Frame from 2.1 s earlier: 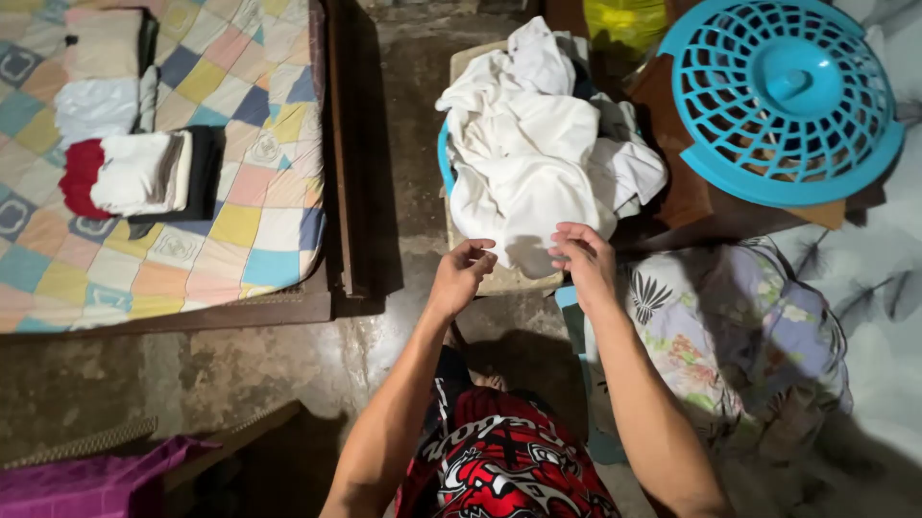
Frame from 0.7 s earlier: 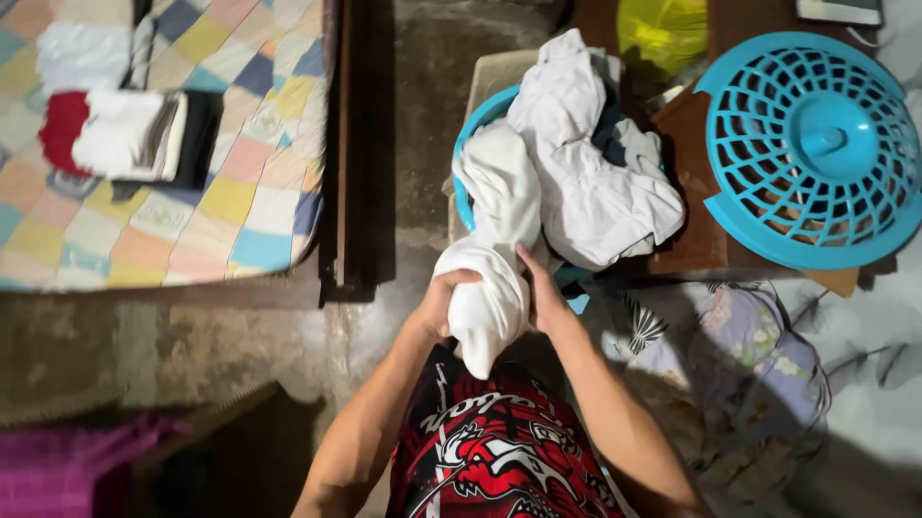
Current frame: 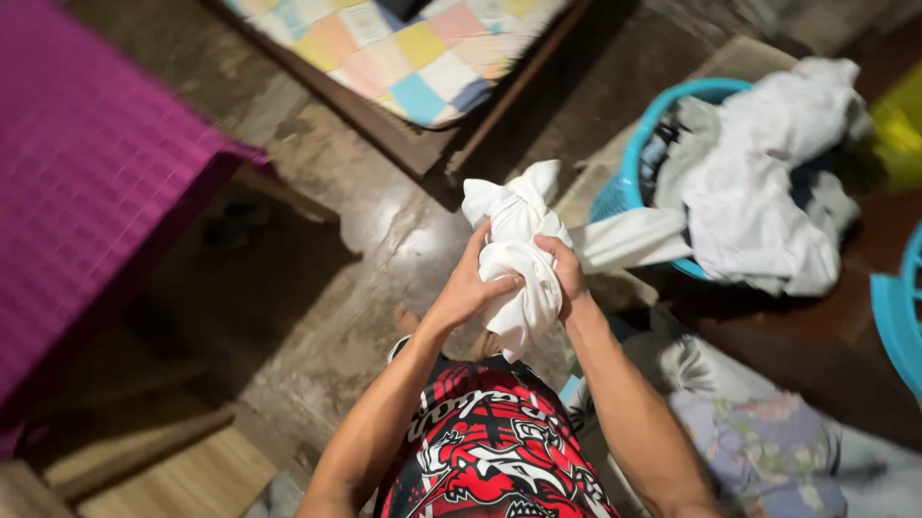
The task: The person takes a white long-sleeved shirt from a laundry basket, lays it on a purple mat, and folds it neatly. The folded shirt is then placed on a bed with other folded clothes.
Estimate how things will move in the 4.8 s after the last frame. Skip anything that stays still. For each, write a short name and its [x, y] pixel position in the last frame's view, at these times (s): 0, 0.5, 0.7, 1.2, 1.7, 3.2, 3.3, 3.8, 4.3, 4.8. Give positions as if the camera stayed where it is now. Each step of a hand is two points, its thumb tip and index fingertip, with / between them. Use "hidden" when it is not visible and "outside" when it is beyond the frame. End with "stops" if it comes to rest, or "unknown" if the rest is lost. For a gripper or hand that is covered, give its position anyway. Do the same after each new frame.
white long-sleeved shirt: [521, 256] [394, 271] [320, 294] [168, 327] [36, 289] outside outside outside outside outside
left hand: [517, 283]/[488, 222] [396, 308]/[350, 257] [336, 329]/[270, 281] [126, 354]/[119, 327] outside [32, 285]/outside [41, 282]/[7, 278] [43, 282]/[16, 284] [34, 286]/outside [89, 244]/[65, 238]
right hand: [541, 237]/[509, 228] [387, 250]/[357, 255] [312, 258]/[286, 269] [177, 274]/[162, 287] [93, 269]/[91, 287] [60, 243]/[44, 223] [59, 249]/[43, 229] [68, 252]/[59, 230] [64, 243]/[49, 225] [139, 204]/[127, 184]

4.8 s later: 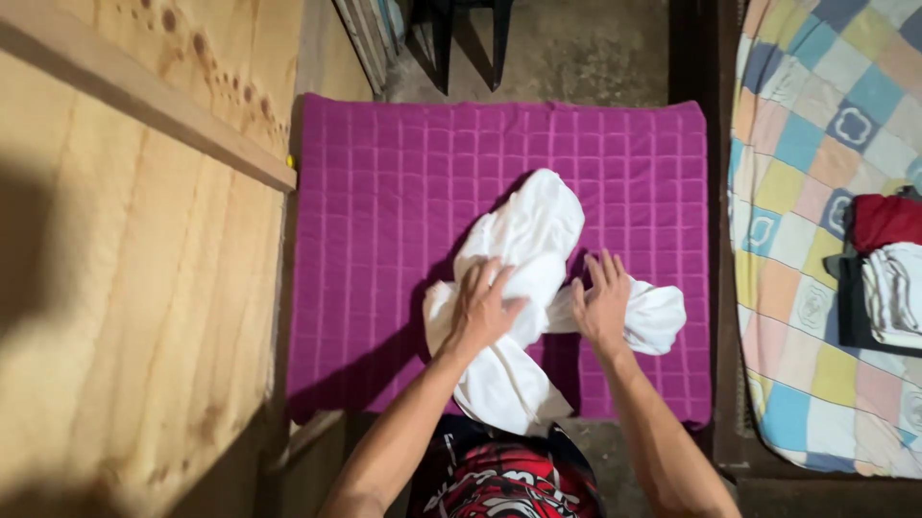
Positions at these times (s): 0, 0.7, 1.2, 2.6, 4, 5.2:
white long-sleeved shirt: [519, 295] [571, 325] [524, 316] [569, 439] [596, 341] [560, 349]
left hand: [526, 299]/[510, 264] [445, 262]/[443, 240] [469, 341]/[433, 316] [535, 387]/[536, 359] [468, 388]/[452, 358] [408, 356]/[402, 355]
right hand: [577, 281]/[591, 256] [735, 282]/[739, 268] [624, 348]/[638, 321] [601, 391]/[584, 371] [686, 347]/[702, 339] [715, 325]/[715, 326]

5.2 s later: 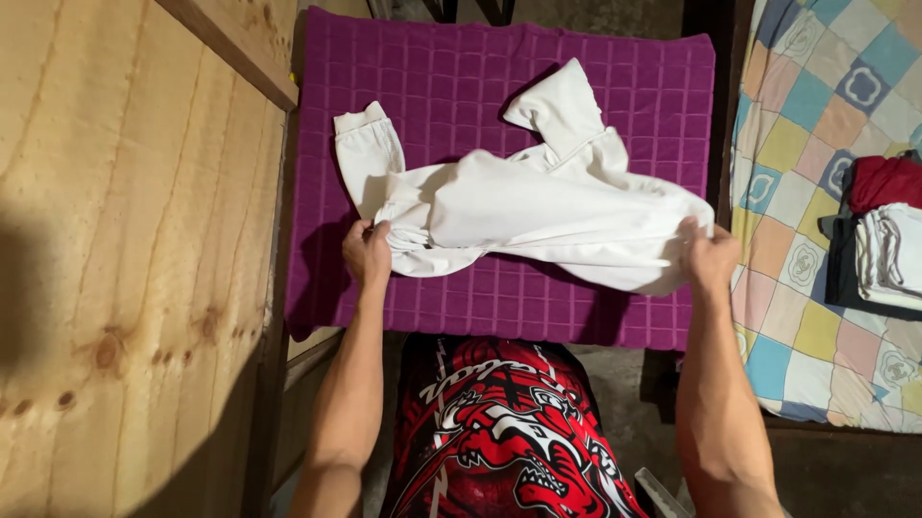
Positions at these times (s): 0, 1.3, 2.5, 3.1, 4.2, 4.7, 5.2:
white long-sleeved shirt: [530, 209] [533, 233] [475, 229] [431, 242] [415, 224] [389, 112] [411, 157]
left hand: [384, 221]/[379, 223] [425, 228]/[419, 225] [393, 226]/[388, 208] [327, 236]/[322, 239] [394, 188]/[398, 184] [347, 35]/outside [350, 102]/[330, 75]
right hand: [691, 223]/[691, 228] [645, 226]/[653, 200] [547, 264]/[562, 246] [531, 258]/[536, 245] [456, 128]/[481, 123] outside [503, 65]/[503, 54]

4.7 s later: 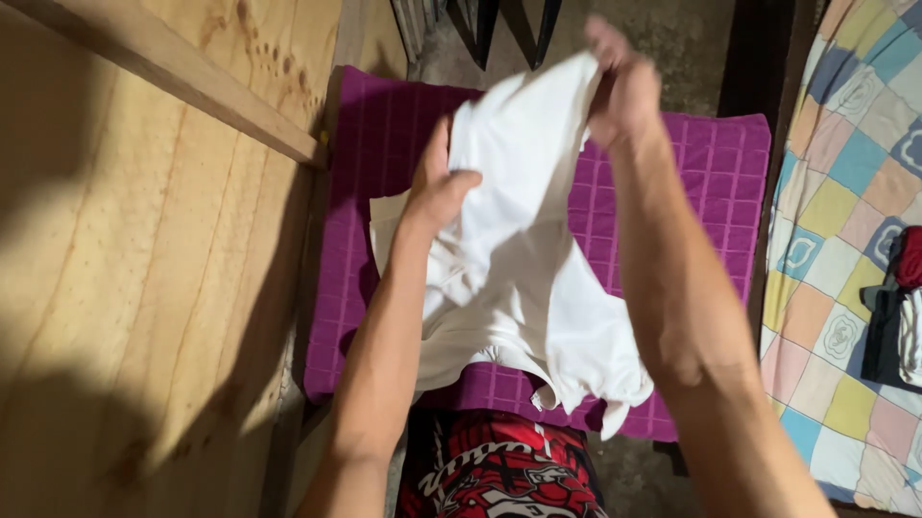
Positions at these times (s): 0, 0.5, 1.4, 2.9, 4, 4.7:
white long-sleeved shirt: [507, 245] [506, 265] [531, 296] [597, 315] [580, 321] [586, 315]
left hand: [475, 176]/[468, 113] [445, 208]/[422, 176] [396, 367]/[394, 351] [514, 409]/[504, 390] [482, 439]/[471, 427] [477, 426]/[468, 418]
right hand: [601, 53]/[590, 25] [610, 169]/[607, 155] [573, 404]/[593, 369] [682, 411]/[699, 381] [721, 388]/[719, 377] [749, 391]/[747, 379]

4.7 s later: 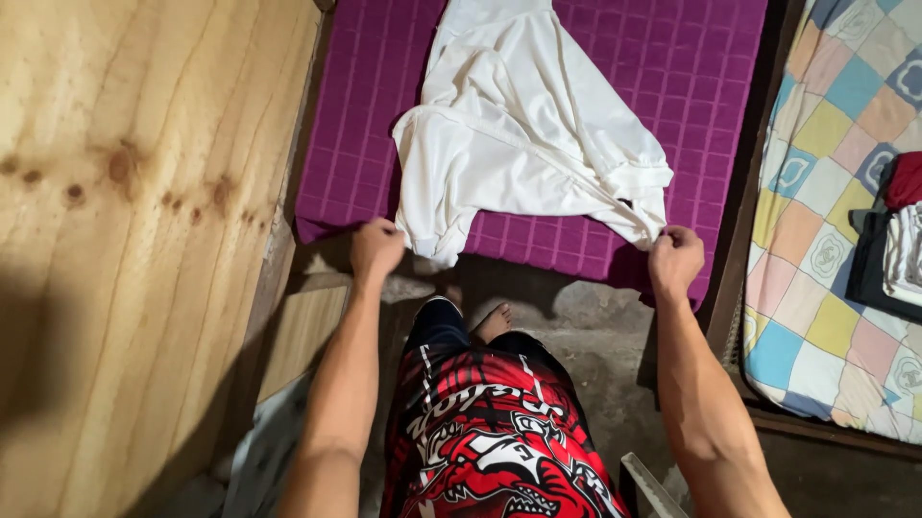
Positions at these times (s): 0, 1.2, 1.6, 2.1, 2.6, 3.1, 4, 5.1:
white long-sleeved shirt: [519, 137] [485, 177] [478, 182] [457, 187] [462, 186] [466, 175] [510, 176] [502, 193]
left hand: [403, 232]/[398, 231] [364, 148]/[357, 150] [330, 158]/[311, 143] [286, 163]/[281, 159] [442, 253]/[437, 227] [482, 269]/[477, 233] [615, 297]/[598, 288] [542, 218]/[537, 204]
right hand: [665, 236]/[667, 230] [670, 224]/[656, 230] [682, 227]/[673, 229] [655, 190]/[649, 192] [637, 288]/[637, 269] [598, 280]/[598, 279] [619, 218]/[594, 224] [681, 225]/[678, 223]

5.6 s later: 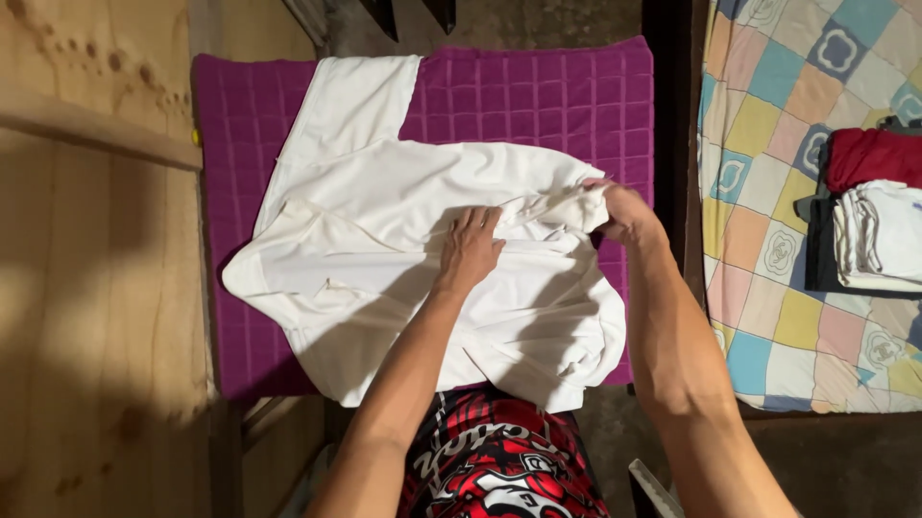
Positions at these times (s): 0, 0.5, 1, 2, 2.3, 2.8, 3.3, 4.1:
white long-sleeved shirt: [425, 259] [432, 255] [436, 252] [433, 243] [451, 241] [458, 246] [457, 263] [441, 300]
left hand: [502, 242]/[498, 210] [489, 251]/[486, 243] [491, 219]/[489, 206] [536, 311]/[522, 270] [527, 314]/[504, 274] [414, 340]/[386, 322] [359, 376]/[335, 363] [298, 406]/[287, 401]
right hand: [593, 190]/[579, 181] [601, 171]/[594, 183] [626, 98]/[624, 113] [614, 240]/[614, 239] [632, 255]/[638, 253] [608, 313]/[618, 308] [608, 367]/[634, 359] [626, 384]/[650, 383]

